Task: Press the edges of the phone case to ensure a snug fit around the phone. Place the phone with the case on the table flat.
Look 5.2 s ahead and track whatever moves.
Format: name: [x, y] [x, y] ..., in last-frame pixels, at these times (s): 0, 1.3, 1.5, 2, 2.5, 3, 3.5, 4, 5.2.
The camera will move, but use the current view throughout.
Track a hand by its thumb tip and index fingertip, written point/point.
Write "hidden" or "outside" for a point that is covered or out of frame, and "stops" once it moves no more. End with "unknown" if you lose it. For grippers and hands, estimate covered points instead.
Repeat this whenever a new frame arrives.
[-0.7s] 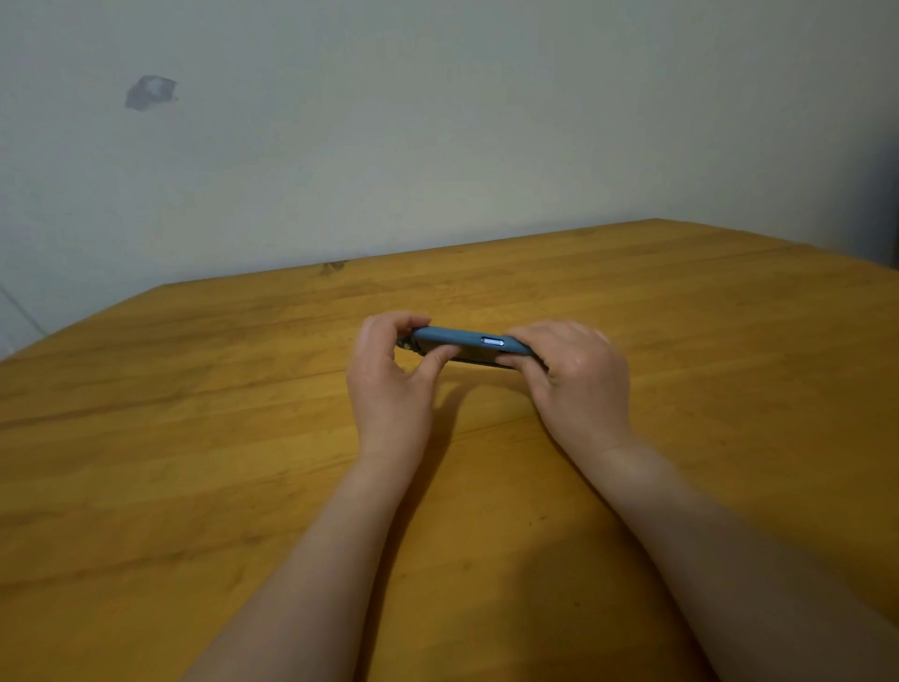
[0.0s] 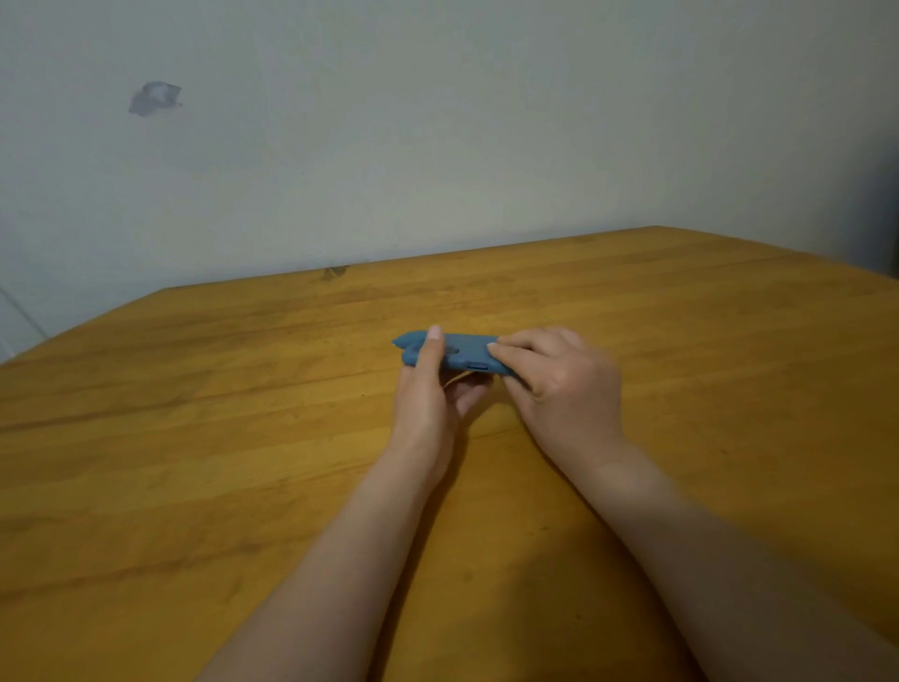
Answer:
phone in blue case: [475, 353] [486, 430] [485, 428] [512, 389] [490, 374] [492, 370] [502, 357] [464, 359] [471, 369]
left hand: [442, 333]/[461, 343] [429, 335]/[477, 370] [428, 338]/[465, 368] [473, 335]/[494, 397] [449, 331]/[473, 383] [454, 337]/[472, 372] [520, 353]/[469, 328] [461, 339]/[491, 349] [440, 366]/[449, 363]
right hand: [510, 372]/[499, 346] [493, 344]/[469, 373] [494, 333]/[473, 375] [550, 316]/[517, 363] [519, 329]/[489, 379] [523, 336]/[499, 383] [527, 328]/[498, 360] [503, 341]/[480, 343] [502, 372]/[505, 357]

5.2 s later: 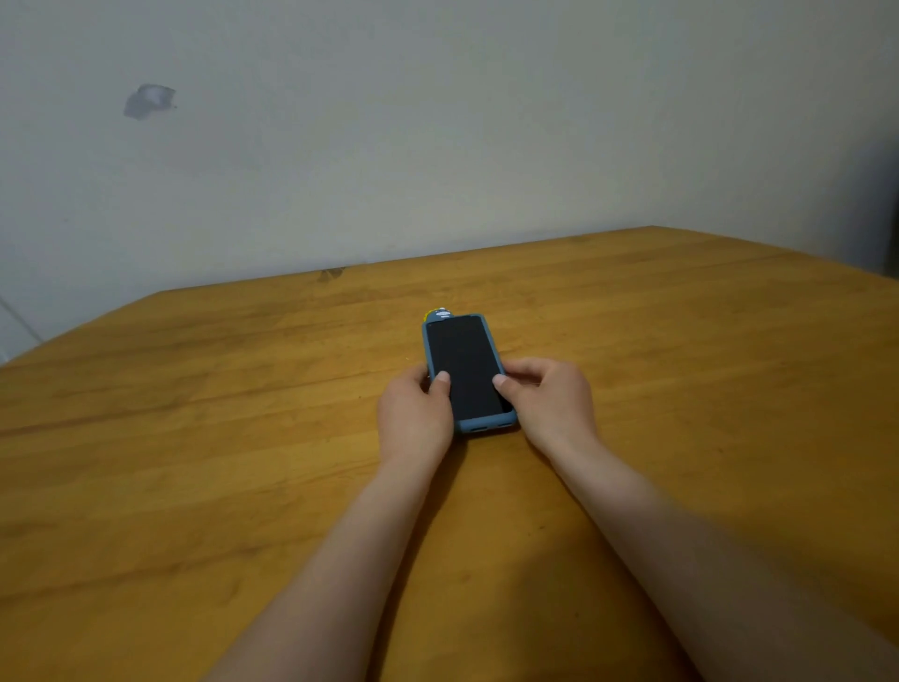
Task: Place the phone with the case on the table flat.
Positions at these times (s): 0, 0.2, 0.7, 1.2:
phone in blue case: [468, 370] [467, 376] [470, 388] [469, 389]
left hand: [437, 367]/[446, 364] [433, 370]/[442, 379] [435, 380]/[438, 394] [414, 373]/[410, 358]

